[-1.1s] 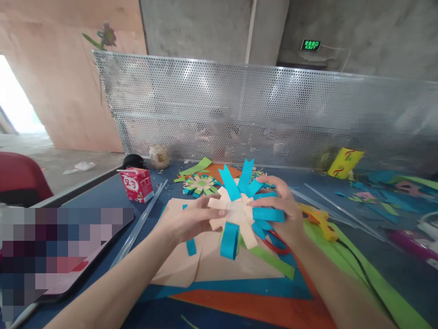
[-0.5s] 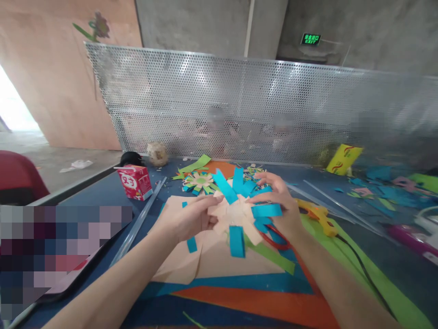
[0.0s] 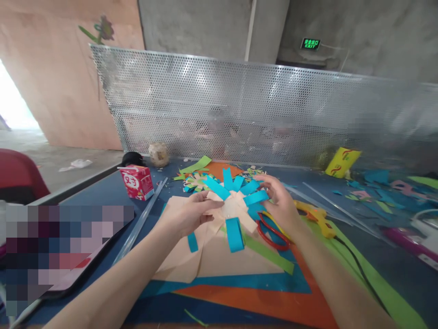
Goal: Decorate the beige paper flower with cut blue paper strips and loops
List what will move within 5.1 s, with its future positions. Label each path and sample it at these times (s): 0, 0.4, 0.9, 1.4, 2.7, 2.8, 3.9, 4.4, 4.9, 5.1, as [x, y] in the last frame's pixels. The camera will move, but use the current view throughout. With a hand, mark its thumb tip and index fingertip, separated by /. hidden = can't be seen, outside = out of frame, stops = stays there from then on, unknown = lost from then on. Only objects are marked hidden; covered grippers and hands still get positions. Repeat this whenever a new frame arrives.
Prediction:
beige paper flower with blue strips and loops: [231, 207] [214, 182] [202, 169] [190, 163] [197, 167] stops
scissors with red and yellow handles: [264, 223] [262, 216] [266, 193] [255, 212] [256, 214] [256, 214] [256, 215] [256, 214] stops
left hand: [225, 202]/[219, 201] [208, 185]/[203, 187] [196, 174]/[193, 176] [186, 168]/[181, 171] [192, 172]/[187, 174] stops
right hand: [258, 195]/[256, 177] [272, 228]/[272, 227] [269, 198]/[275, 196] [256, 223]/[260, 207] [254, 223]/[261, 211] [254, 222]/[261, 211] [256, 225]/[261, 214] [255, 221]/[261, 213] [257, 225]/[259, 214] [257, 226]/[258, 214]

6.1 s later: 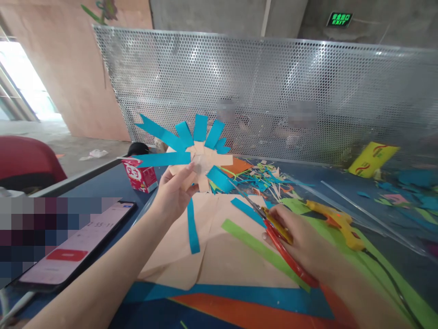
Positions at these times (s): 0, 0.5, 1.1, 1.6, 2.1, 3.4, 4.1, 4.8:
left hand: [194, 164]/[188, 167] [205, 172]/[198, 163] [211, 179]/[194, 166] [210, 177]/[192, 169] [210, 179]/[194, 169] [210, 177]/[197, 177] [210, 177]/[195, 174] [212, 181]/[200, 177]
right hand: [264, 229]/[272, 228] [261, 232]/[269, 234] [259, 236]/[265, 230] [263, 236]/[266, 225] [263, 233]/[268, 226] [264, 234]/[268, 225] [263, 236]/[274, 236] [262, 236]/[269, 232]

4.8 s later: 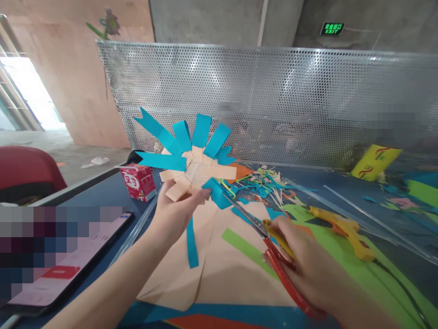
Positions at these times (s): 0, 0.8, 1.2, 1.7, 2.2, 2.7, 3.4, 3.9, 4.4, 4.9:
beige paper flower with blue strips and loops: [196, 170] [197, 171] [199, 171] [199, 172] [201, 174] [202, 173] [206, 175] [208, 178] [208, 177] [211, 172]
left hand: [210, 190]/[197, 186] [210, 190]/[199, 186] [212, 191]/[196, 186] [212, 192]/[197, 187] [216, 192]/[201, 190] [216, 192]/[201, 190] [216, 194]/[202, 192] [217, 197]/[204, 197] [217, 196]/[203, 194] [207, 187]/[194, 165]
right hand: [264, 249]/[272, 244] [265, 250]/[274, 247] [266, 249]/[269, 240] [264, 250]/[273, 247] [263, 249]/[272, 241] [263, 250]/[270, 240] [263, 249]/[270, 240] [264, 248]/[273, 240] [263, 248]/[273, 240] [272, 249]/[278, 237]

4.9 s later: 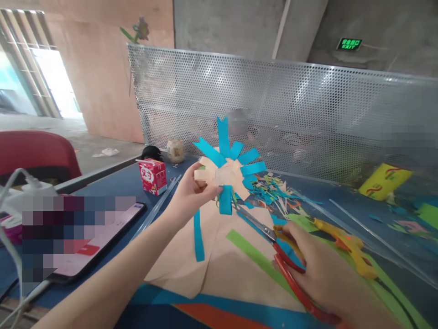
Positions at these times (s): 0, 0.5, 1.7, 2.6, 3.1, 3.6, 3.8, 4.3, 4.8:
beige paper flower with blue strips and loops: [226, 174] [226, 178] [236, 193] [240, 199] [237, 196] [238, 195] [238, 196] [241, 200] [242, 201]
scissors with red and yellow handles: [274, 238] [278, 241] [276, 246] stops
left hand: [222, 187]/[210, 166] [218, 190]/[204, 154] [221, 201]/[216, 165] [227, 210]/[226, 168] [226, 204]/[225, 166] [228, 204]/[224, 164] [227, 205]/[226, 166] [230, 210]/[230, 171] [232, 211]/[233, 171]
right hand: [277, 252]/[282, 242] [278, 253]/[285, 248] [276, 260]/[288, 262] [278, 258]/[290, 263] [279, 260]/[292, 264] [278, 259]/[295, 263] [279, 259]/[293, 262] [277, 260]/[290, 263] [279, 260]/[294, 265]

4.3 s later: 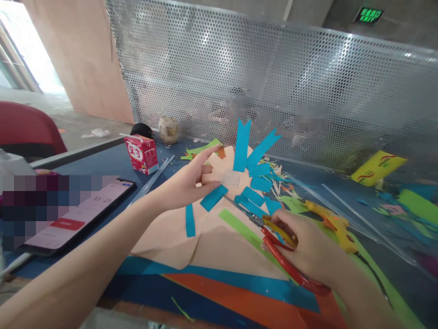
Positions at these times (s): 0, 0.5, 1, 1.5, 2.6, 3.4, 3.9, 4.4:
beige paper flower with blue strips and loops: [233, 178] [233, 179] [232, 179] [222, 157] [223, 188] [232, 184] [225, 194] [226, 209]
scissors with red and yellow handles: [264, 225] [264, 225] [264, 227] [266, 226] [282, 207] [301, 175] [292, 179] [269, 212]
left hand: [221, 188]/[223, 147] [222, 189]/[225, 148] [222, 188]/[223, 147] [213, 165]/[212, 147] [213, 176]/[220, 178] [204, 152]/[211, 148] [220, 166]/[221, 170] [227, 185]/[222, 187]
right hand: [265, 236]/[277, 239] [267, 236]/[281, 241] [268, 238]/[282, 244] [270, 237]/[281, 241] [260, 210]/[273, 192] [264, 182]/[274, 174] [255, 192]/[263, 186] [268, 214]/[280, 211]

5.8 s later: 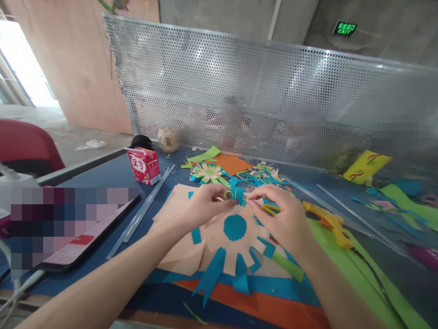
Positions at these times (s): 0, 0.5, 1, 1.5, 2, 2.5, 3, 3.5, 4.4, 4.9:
left hand: [238, 201]/[227, 208] [239, 202]/[227, 208] [242, 204]/[230, 209] [240, 204]/[228, 209] [241, 205]/[234, 212] [241, 205]/[231, 212] [233, 196]/[228, 204] [242, 205]/[232, 203] [239, 206]/[235, 197] [239, 201]/[233, 192]
right hand: [254, 200]/[250, 202] [259, 193]/[245, 191] [254, 198]/[249, 199] [262, 196]/[258, 197] [252, 201]/[249, 195] [255, 203]/[248, 204] [248, 213]/[242, 215] [240, 217]/[236, 216] [250, 231]/[239, 227] [272, 220]/[275, 217]

